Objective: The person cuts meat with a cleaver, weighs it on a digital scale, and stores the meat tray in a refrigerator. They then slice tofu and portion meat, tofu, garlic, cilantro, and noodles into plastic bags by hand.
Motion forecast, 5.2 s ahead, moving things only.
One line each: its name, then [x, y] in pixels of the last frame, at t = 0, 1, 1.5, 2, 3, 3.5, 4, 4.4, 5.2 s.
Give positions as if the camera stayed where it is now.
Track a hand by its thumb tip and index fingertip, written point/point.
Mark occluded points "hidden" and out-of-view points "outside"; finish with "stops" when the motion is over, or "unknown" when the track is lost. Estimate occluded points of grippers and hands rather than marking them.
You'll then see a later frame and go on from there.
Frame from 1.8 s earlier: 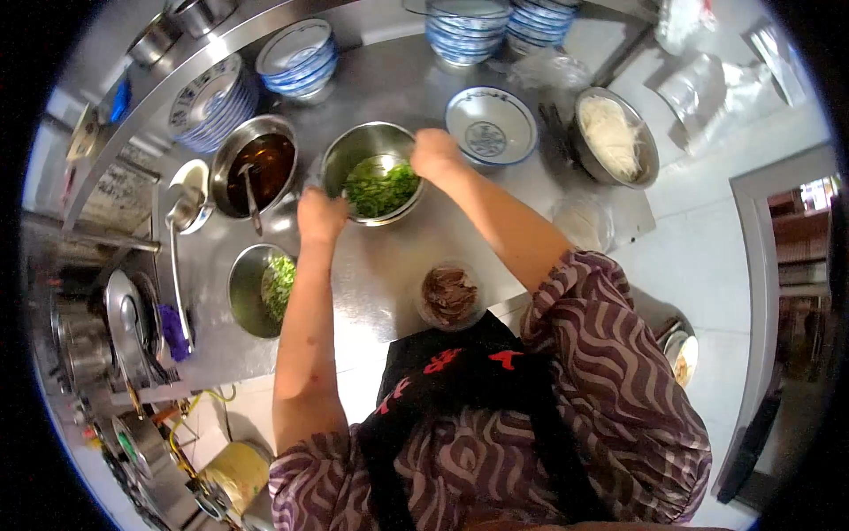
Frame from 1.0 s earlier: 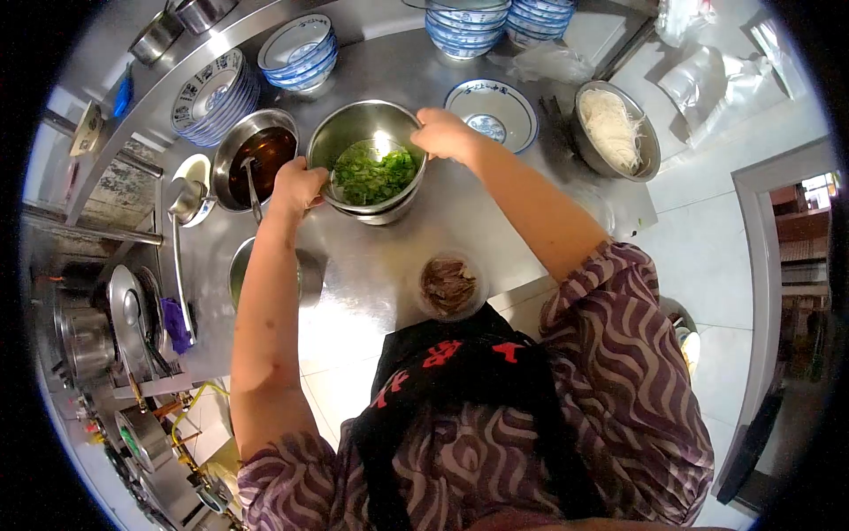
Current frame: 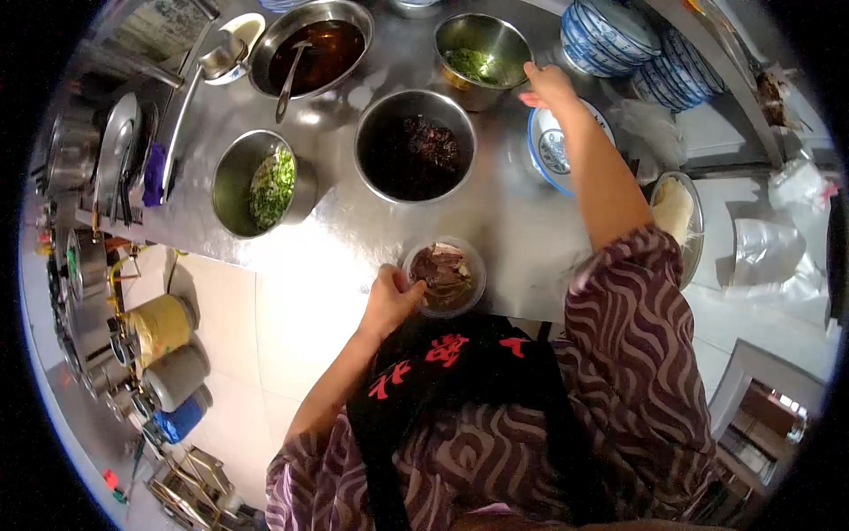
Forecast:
steel pot of cilantro: [482, 58] [462, 57] stops
pinch of black fungus strips: hidden [409, 145] [420, 147] [588, 242] [589, 261] [583, 264] [574, 267] [542, 254] [538, 251]
clear plastic bag: [603, 293] [603, 293] [603, 293] [603, 293] [603, 293] [564, 277] [553, 268] [564, 253] [551, 238]
plastic tub of sliced meat: [444, 276] [450, 249] stops
left hand: [422, 285]/[402, 281] [366, 273]/[369, 273] [360, 280]/[364, 276] [509, 290]/[507, 280] [569, 286]/[577, 283] [540, 284]/[550, 267] [530, 284]/[543, 267] [529, 264]/[542, 243] [434, 269]/[419, 247]
right hand: [524, 65]/[531, 78] [421, 140]/[413, 137] [423, 138]/[418, 136] [595, 233]/[578, 220] [595, 273]/[587, 253] [602, 266]/[591, 249] [592, 259]/[593, 251] [608, 249]/[607, 241] [531, 209]/[531, 186]

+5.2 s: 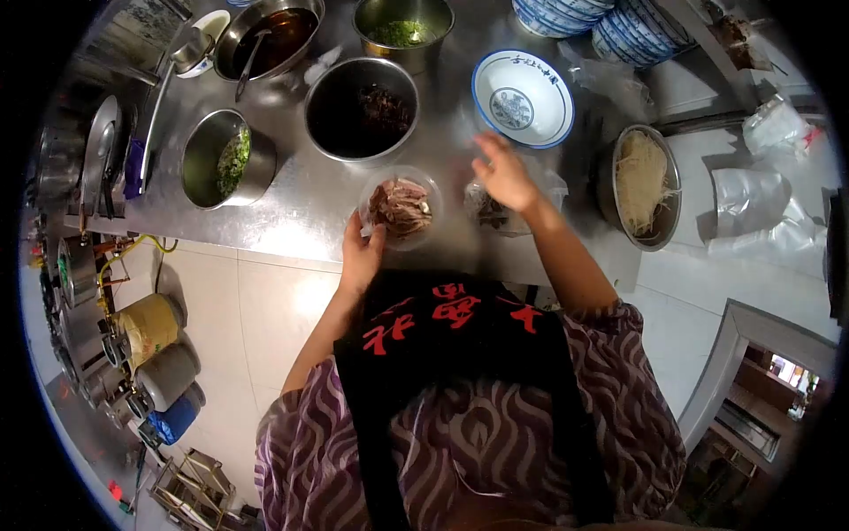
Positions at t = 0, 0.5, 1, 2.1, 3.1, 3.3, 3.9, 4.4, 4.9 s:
plastic tub of sliced meat: [401, 207] [426, 177] [444, 160] stops
steel refrigerator door: hidden hidden hidden [358, 271] [389, 322] [398, 322] [405, 330] [440, 301] [440, 301]
steel pot of reddish liquid: hidden hidden hidden hidden hidden hidden [315, 280] [269, 277] [283, 198]
left hand: [381, 226]/[368, 207] [418, 212]/[406, 187] [386, 236]/[390, 223] [270, 259]/[265, 235] [364, 185]/[376, 194] [366, 190]/[371, 199] [289, 291]/[294, 278] [239, 300]/[244, 277] [247, 220]/[250, 215]
right hand: [476, 160]/[477, 139] [436, 202]/[429, 183] [479, 230]/[477, 226] [301, 254]/[304, 239] [323, 371]/[355, 362] [327, 373]/[357, 362] [329, 375]/[353, 370] [383, 266]/[398, 259] [419, 221]/[432, 225]

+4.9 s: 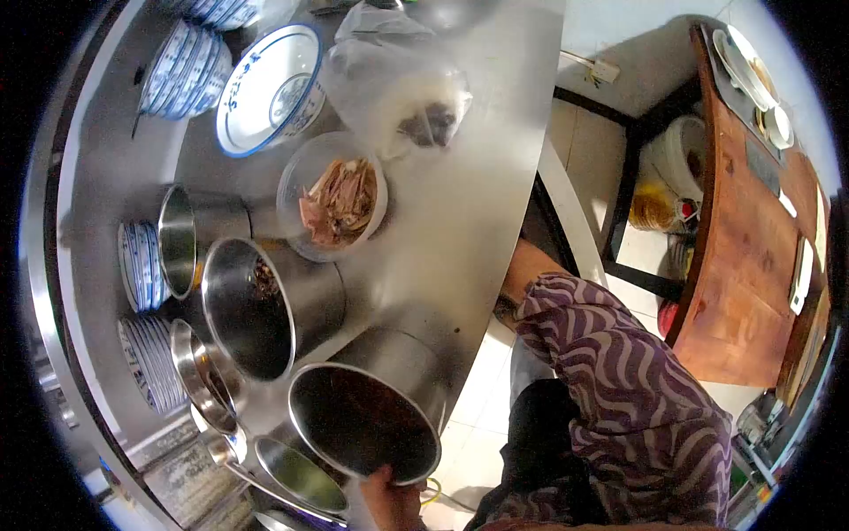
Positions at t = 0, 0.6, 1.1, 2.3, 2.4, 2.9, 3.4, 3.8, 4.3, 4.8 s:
steel pot of reddish liquid: [369, 412] [364, 399] [377, 395] [354, 428] [352, 428] [347, 430] [369, 427] [369, 422] [361, 433] [339, 438]
block of tofu: hidden hidden hidden [586, 197] [554, 112] [487, 53] [439, 20] stops
left hand: [375, 465]/[378, 454] [358, 464]/[358, 454] [376, 468]/[376, 461] [360, 462]/[381, 444] [356, 463]/[380, 443] [402, 466]/[384, 445] [423, 458]/[396, 444] [423, 456]/[386, 449] [407, 468]/[371, 455] [386, 470]/[360, 449]
right hand: [455, 230]/[465, 213] [460, 227]/[480, 211] [465, 229]/[492, 216] [582, 199]/[567, 163] [538, 106]/[553, 44] [349, 20]/outside [366, 401]/[360, 406] [400, 411]/[402, 414] [306, 499]/[300, 499] [344, 453]/[343, 444]

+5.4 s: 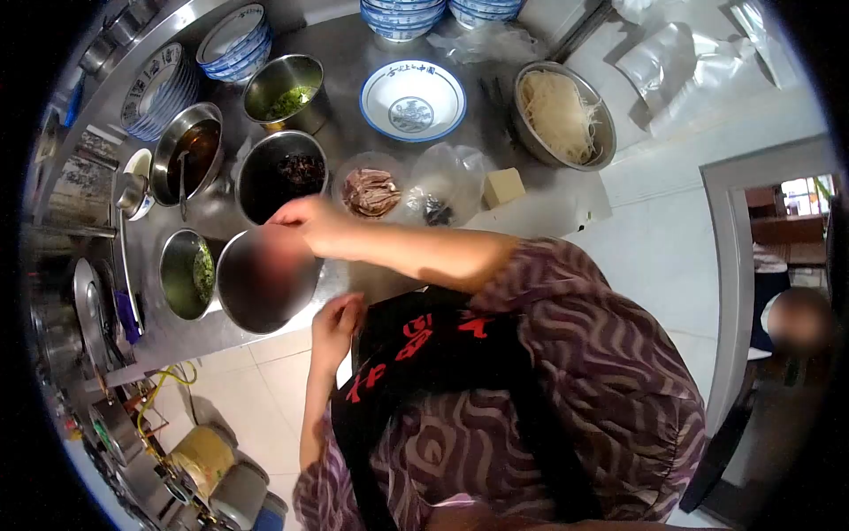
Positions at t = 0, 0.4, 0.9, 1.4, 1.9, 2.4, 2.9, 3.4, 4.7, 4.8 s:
pinch of black fungus strips: [436, 211] [439, 213] [442, 216] [370, 262] hidden hidden hidden hidden hidden hidden
clear plastic bag: [446, 185] [460, 176] [438, 207] [371, 254] [362, 243] [353, 232] stops
block of tofu: [503, 187] [503, 187] [503, 187] [503, 187] [503, 187] [503, 187] [503, 187] [503, 187] [490, 195] [486, 199]
dark red food strips: hidden [531, 142] [438, 202] [377, 264] hidden hidden hidden hidden hidden hidden
steel cleaver: [580, 413] [580, 413] [580, 413] [580, 413] [580, 413] [580, 413] [571, 404] [544, 186] [522, 170] [512, 183]
left hand: [354, 305]/[360, 299] [457, 158]/[445, 159] [430, 218]/[421, 193] [359, 255]/[352, 232] [320, 243]/[313, 237] [456, 173]/[457, 150] [468, 206]/[479, 180] [497, 213]/[491, 168] [502, 204]/[480, 176] [494, 217]/[487, 188]
right hand: [272, 236]/[269, 238] [553, 128]/[539, 121] [453, 191]/[440, 180] [399, 237]/[383, 228] [346, 264]/[351, 255] [595, 399]/[599, 396] [555, 430]/[566, 427] [569, 229]/[567, 218] [563, 203]/[556, 195] [563, 214]/[554, 201]

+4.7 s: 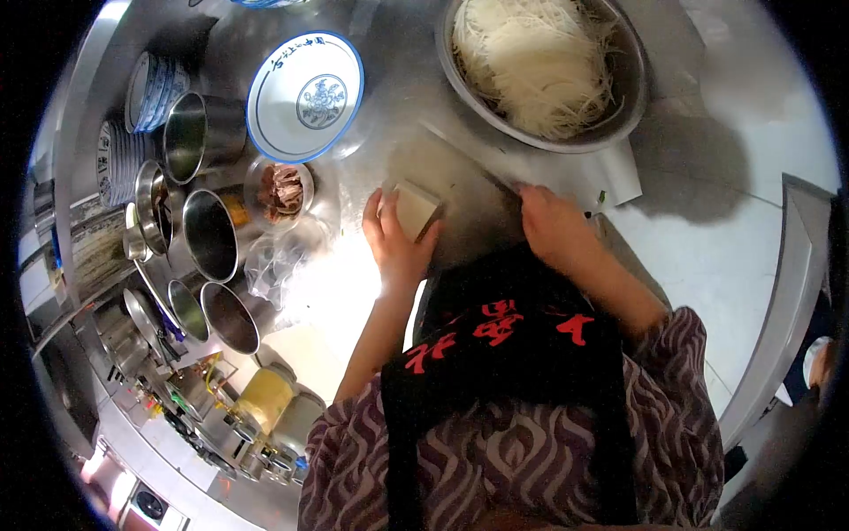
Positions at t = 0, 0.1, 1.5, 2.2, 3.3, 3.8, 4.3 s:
block of tofu: [414, 210] [415, 210] [409, 217] [390, 160] [417, 150] stops
steel cleaver: [467, 159] [440, 189] [414, 195] [450, 205] [360, 261] [361, 263] [353, 280]
tofu strips: hidden hidden [413, 188] hidden hidden [390, 232] [396, 232]
left hand: [434, 218]/[392, 191] [430, 231]/[407, 201] [420, 222]/[407, 199] [384, 175]/[429, 145] [402, 244]/[398, 230] [401, 250]/[401, 240] [399, 254]/[398, 242]
right hand: [530, 212]/[523, 195] [520, 237]/[509, 214] [479, 247]/[479, 232] [516, 253]/[509, 220] [452, 246]/[451, 238] [458, 252]/[450, 240] [450, 262]/[447, 252]

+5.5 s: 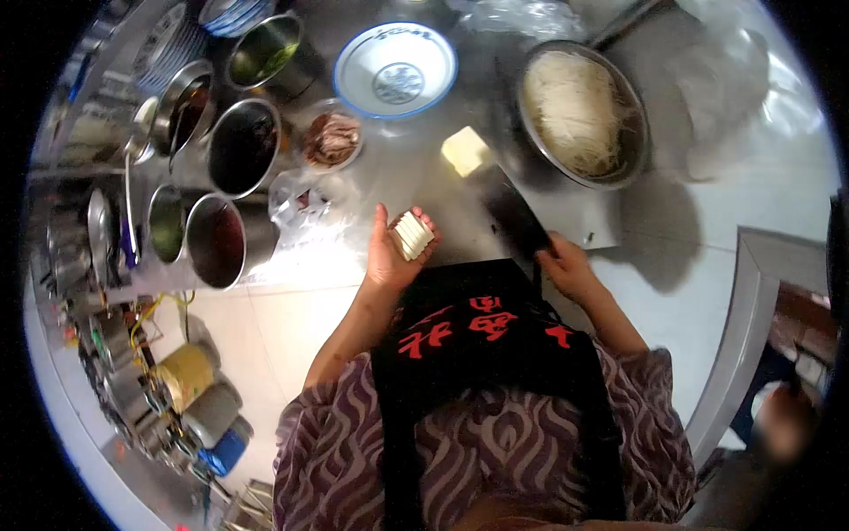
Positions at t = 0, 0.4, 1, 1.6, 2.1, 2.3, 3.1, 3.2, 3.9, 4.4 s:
clear plastic bag: [312, 206] [312, 206] [312, 206] [317, 208] [203, 225] [104, 226] [140, 206] [141, 202] stops
dark red food strips: [306, 200] [306, 200] [306, 200] [200, 216] [116, 235] [89, 244] [130, 218] [132, 217] [133, 208] [133, 208]
steel cleaver: [508, 208] [536, 204] [496, 230] [496, 230] hidden hidden hidden hidden hidden hidden
tofu strips: [411, 235] [371, 263] [343, 267] [321, 213] [218, 240] [105, 223] [140, 201] stops
long-handled steel ladle: [129, 179] [129, 179] [129, 179] [129, 179] [129, 179] [129, 179] [127, 175] [138, 168] [104, 238] [97, 230]
small metal spoon: hidden hidden hidden hidden hidden hidden [114, 164] [114, 164] [118, 154] [125, 150]
left hand: [376, 205]/[416, 210] [350, 242]/[373, 237] [306, 251]/[327, 246] [290, 206]/[302, 199] [128, 241]/[142, 208] [61, 283]/[61, 257] [114, 226]/[106, 220] [125, 219]/[118, 211] [116, 262]/[117, 262] [107, 244]/[103, 243]
right hand: [539, 254]/[535, 230] [532, 241]/[529, 211] [331, 255]/[311, 239] [350, 248]/[347, 247] [187, 209]/[174, 219] [90, 226]/[84, 236] [123, 189]/[115, 186] [124, 183]/[116, 180] [125, 155]/[124, 146] [137, 151]/[134, 145]

